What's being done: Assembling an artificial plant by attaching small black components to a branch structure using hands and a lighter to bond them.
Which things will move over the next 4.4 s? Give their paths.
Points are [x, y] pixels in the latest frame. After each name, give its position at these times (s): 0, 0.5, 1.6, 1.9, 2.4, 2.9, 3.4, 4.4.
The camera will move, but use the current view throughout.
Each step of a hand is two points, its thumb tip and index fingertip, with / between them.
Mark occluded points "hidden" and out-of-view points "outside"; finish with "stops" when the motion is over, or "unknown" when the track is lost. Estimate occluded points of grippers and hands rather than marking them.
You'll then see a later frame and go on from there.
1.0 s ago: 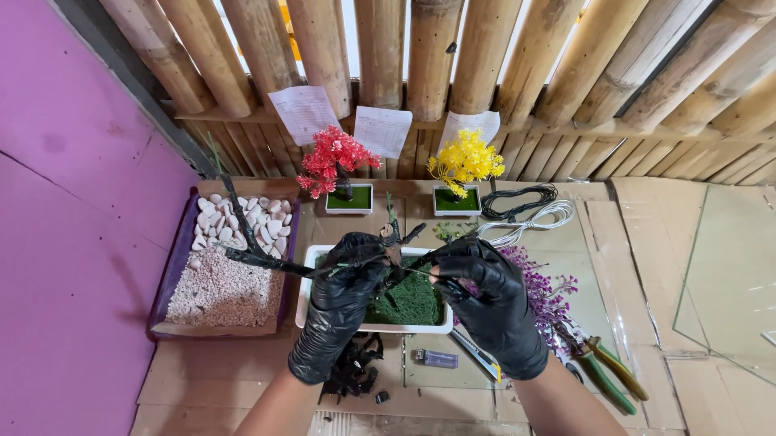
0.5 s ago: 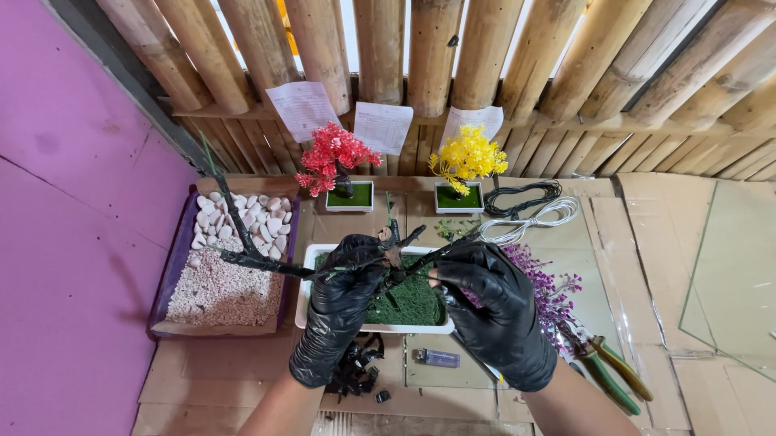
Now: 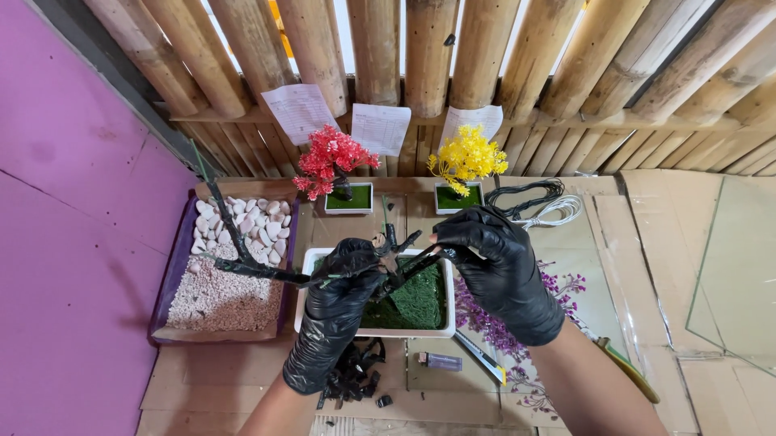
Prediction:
thin tying wire: [415, 254] [400, 233] [391, 213] [406, 234] [400, 283] [380, 286] [378, 276] [408, 278]
left hand: [368, 264]/[371, 242] [370, 237]/[375, 221] [379, 253]/[368, 234] [367, 263]/[359, 259] [368, 277]/[360, 267] [363, 295]/[367, 287] [339, 278]/[352, 261] [385, 268]/[384, 258]
right hand: [429, 236]/[429, 233] [404, 215]/[401, 215] [399, 195]/[392, 190] [424, 230]/[416, 224] [411, 291]/[403, 286] [392, 296]/[377, 272] [384, 287]/[377, 281] [426, 283]/[423, 281]

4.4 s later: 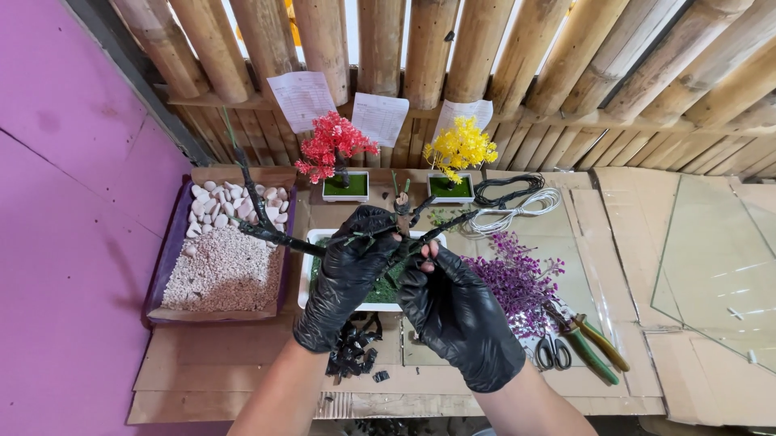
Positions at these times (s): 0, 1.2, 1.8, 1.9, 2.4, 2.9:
thin tying wire: [418, 246] [445, 220] [418, 230] [418, 230] [410, 215] hidden
left hand: [397, 237]/[396, 228] [411, 232]/[397, 218] [409, 232]/[401, 219] [409, 233]/[401, 219] [390, 226]/[388, 196] [400, 215]/[393, 193]
right hand: [435, 250]/[433, 248] [478, 221]/[478, 193] [425, 225]/[424, 221] [424, 226]/[425, 221] [413, 208]/[415, 205] [396, 205]/[394, 202]

